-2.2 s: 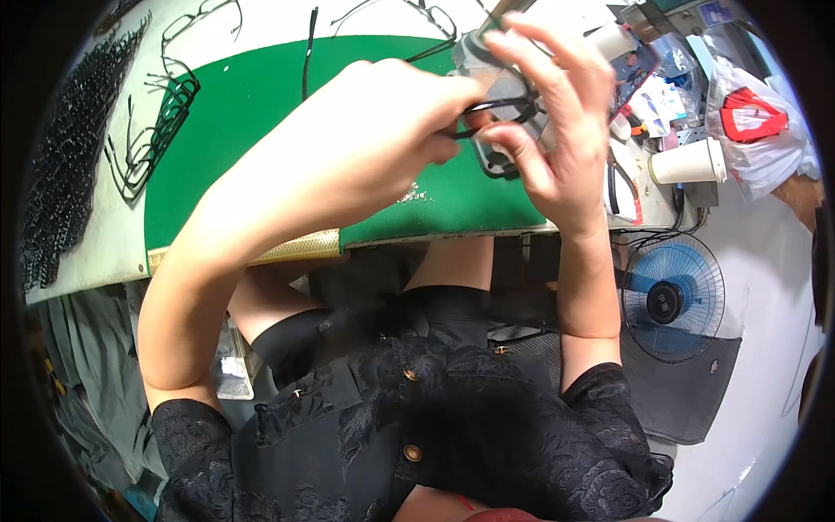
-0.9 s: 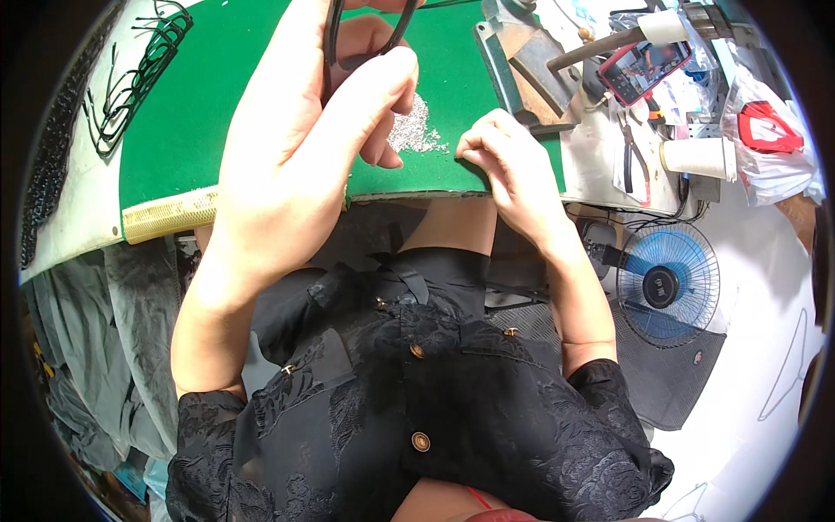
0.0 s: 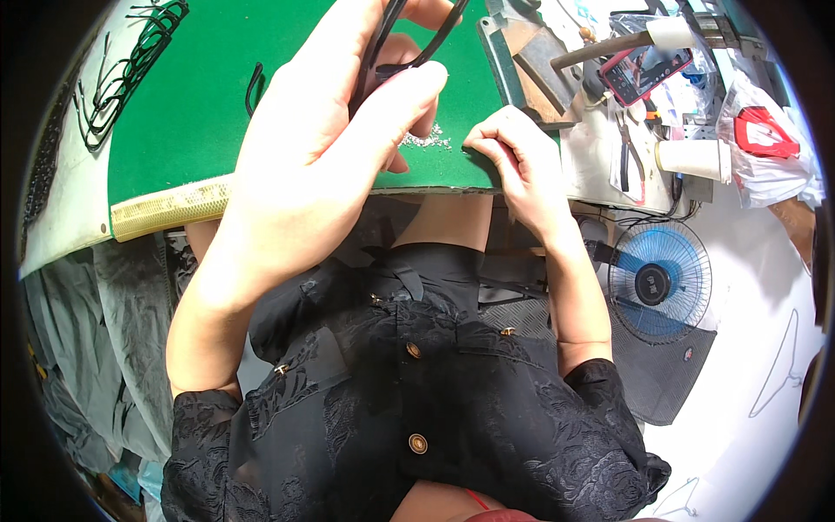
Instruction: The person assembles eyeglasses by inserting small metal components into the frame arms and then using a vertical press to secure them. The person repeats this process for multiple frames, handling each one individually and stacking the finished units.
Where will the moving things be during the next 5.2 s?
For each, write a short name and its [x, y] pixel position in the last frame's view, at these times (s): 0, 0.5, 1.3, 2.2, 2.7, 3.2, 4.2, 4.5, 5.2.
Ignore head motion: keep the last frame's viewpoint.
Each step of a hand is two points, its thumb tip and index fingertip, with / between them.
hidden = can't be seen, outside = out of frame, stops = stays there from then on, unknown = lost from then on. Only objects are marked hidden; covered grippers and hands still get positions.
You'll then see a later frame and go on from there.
black eyeglass frame: [389, 63] [392, 70] [389, 54] [479, 63] [618, 205] [599, 194] [595, 207] stops
left hand: [434, 76]/[440, 14] [438, 81]/[446, 21] [425, 67]/[437, 6] [534, 88]/[511, 4] [633, 259]/[621, 173] [580, 254]/[595, 163] [604, 273]/[603, 198] [624, 274]/[612, 195] [604, 265]/[607, 203]
right hand: [471, 148]/[478, 142] [467, 147]/[473, 138] [470, 157]/[474, 147] [465, 163]/[478, 157] [679, 154]/[644, 136] [644, 142]/[628, 134] [642, 148]/[619, 135] [654, 156]/[623, 140] [639, 145]/[645, 133]

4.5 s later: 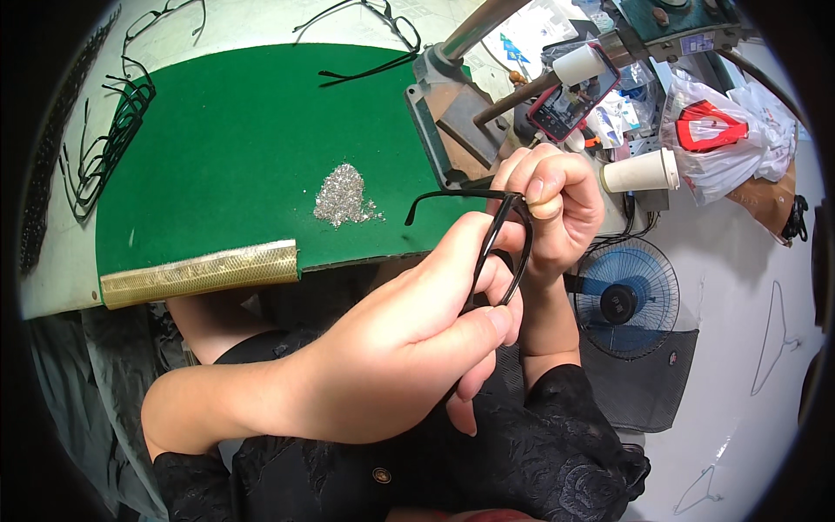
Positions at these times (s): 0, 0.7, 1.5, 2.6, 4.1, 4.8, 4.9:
black eyeglass frame: [493, 268] [494, 264] [371, 177] [397, 184] [486, 246] [494, 248] [494, 247]
left hand: [518, 319]/[518, 246] [503, 313]/[514, 253] [410, 201]/[422, 137] [439, 207]/[442, 147] [510, 279]/[513, 226] [525, 275]/[524, 230] [527, 275]/[526, 227]
right hand: [548, 203]/[524, 192] [536, 195]/[544, 181] [423, 178]/[433, 173] [416, 186]/[425, 178] [533, 184]/[520, 177] [543, 180]/[530, 181] [542, 179]/[532, 179]

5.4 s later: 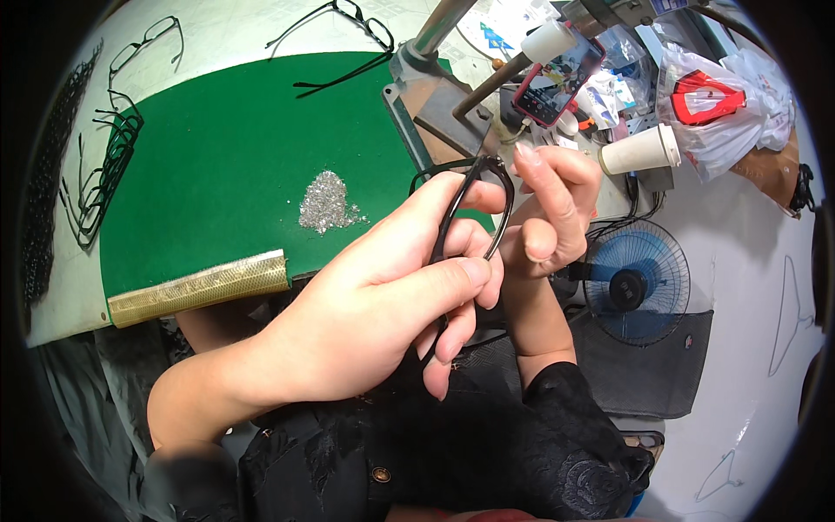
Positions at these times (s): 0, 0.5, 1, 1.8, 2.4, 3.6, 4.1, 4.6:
black eyeglass frame: [459, 235] [453, 232] [449, 232] [449, 231] [463, 199] [564, 111] [561, 120] [534, 81]
left hand: [491, 263]/[499, 206] [484, 260]/[493, 204] [477, 254]/[489, 200] [484, 254]/[490, 200] [502, 212]/[502, 168] [589, 68]/[583, 68] [582, 74]/[570, 69] [564, 61]/[548, 52]
right hand: [522, 262]/[511, 147] [486, 257]/[497, 141] [480, 268]/[499, 140] [494, 267]/[503, 138] [553, 199]/[505, 117] [720, 105]/[716, 87] unknown

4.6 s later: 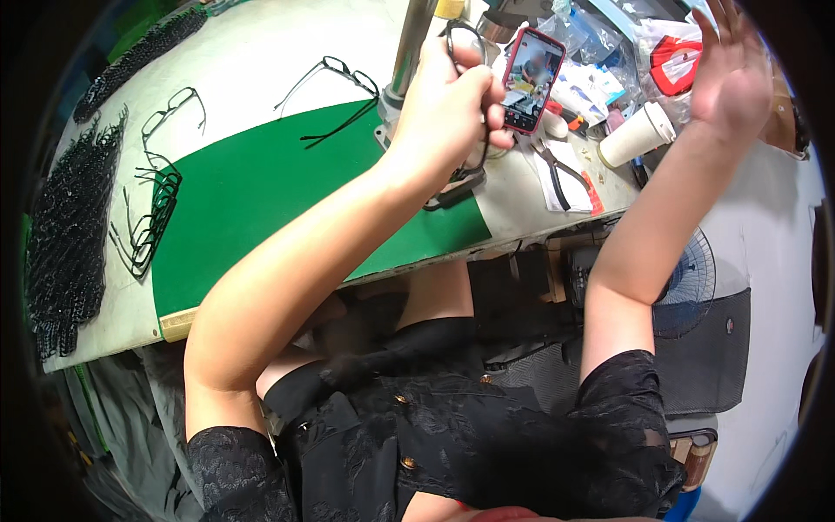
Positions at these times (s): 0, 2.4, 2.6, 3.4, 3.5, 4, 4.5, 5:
black eyeglass frame: [476, 98] [484, 59] [488, 76] [441, 91] [425, 98] [147, 290] [166, 259] [152, 270]
left hand: [494, 72]/[482, 68] [522, 88]/[515, 87] [525, 87]/[516, 87] [442, 132]/[442, 118] [428, 142]/[428, 118] [144, 281]/[141, 266] [165, 260]/[138, 238] [161, 274]/[154, 257]

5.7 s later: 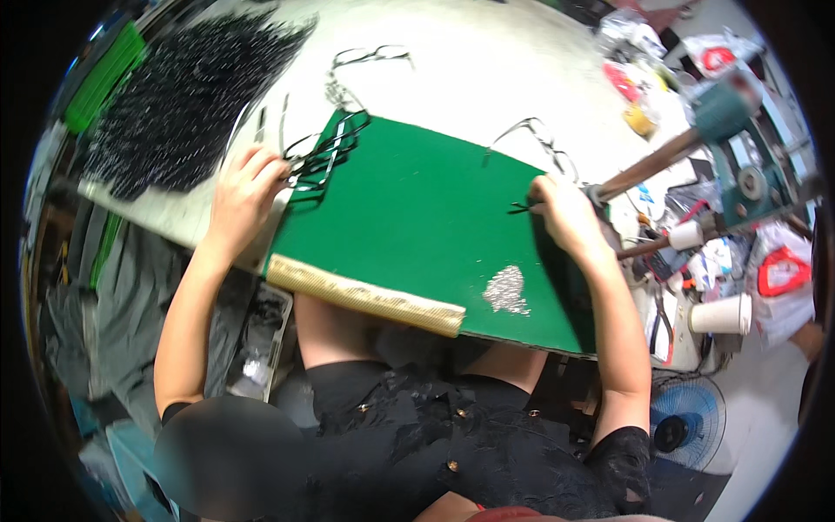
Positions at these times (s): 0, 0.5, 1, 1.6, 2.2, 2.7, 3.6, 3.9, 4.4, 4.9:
black eyeglass frame: [298, 183] [290, 174] stops
black eyeglass frame: [551, 146] [554, 150] [561, 169] [552, 172] [562, 160] [416, 308] [435, 272] [445, 276] [446, 273] [458, 284]
black eyeglass frame: [372, 55] [372, 55] [379, 55] [428, 69] [510, 41] [510, 41] hidden hidden hidden hidden
left hand: [280, 184]/[281, 173] [307, 154]/[297, 130] [359, 57]/[360, 50] [459, 75]/[477, 55] [541, 127]/[550, 125] [409, 367]/[488, 286] [465, 282]/[467, 220] [473, 284]/[471, 215] [467, 282]/[478, 222] [475, 291]/[490, 242]
right hand: [538, 208]/[538, 199] [535, 209]/[537, 201] [536, 225]/[532, 218] [529, 242]/[526, 234] [543, 200]/[542, 193] [534, 234]/[516, 232] [546, 328]/[544, 316] [542, 321]/[544, 314] [545, 325]/[542, 317] [534, 322]/[540, 315]

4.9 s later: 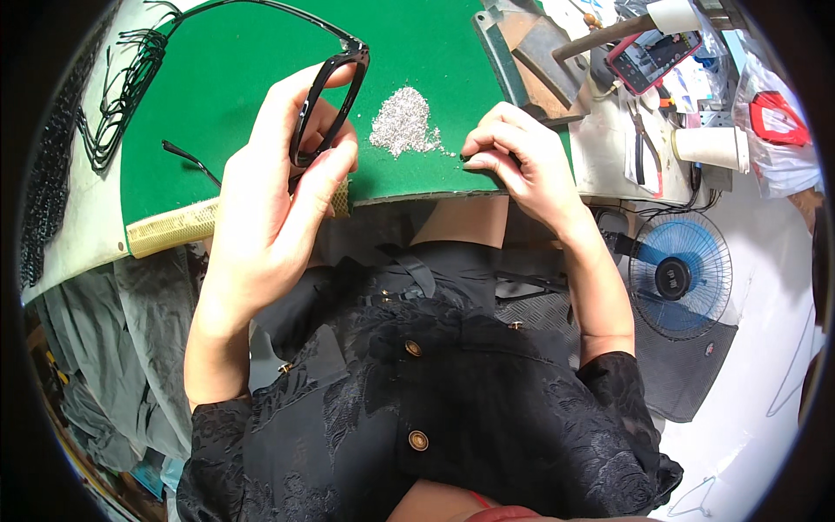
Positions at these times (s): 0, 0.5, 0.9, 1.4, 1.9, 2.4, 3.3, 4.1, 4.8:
black eyeglass frame: [311, 144] [304, 139] [526, 187] [559, 220] [555, 216] [561, 213] [586, 193] stops
left hand: [333, 144]/[335, 62] [323, 142]/[322, 49] [553, 245]/[556, 146] [556, 280]/[567, 187] [557, 278]/[565, 186] [597, 265]/[594, 187] [584, 251]/[586, 160] [598, 256]/[603, 177] [582, 243]/[586, 156]
right hand: [470, 162]/[475, 150] [463, 160]/[471, 150] [614, 125]/[594, 129] [619, 153]/[605, 145] [608, 148]/[600, 143] [634, 155]/[610, 138] [637, 152]/[625, 134] [630, 146]/[627, 138] [631, 143]/[628, 138]

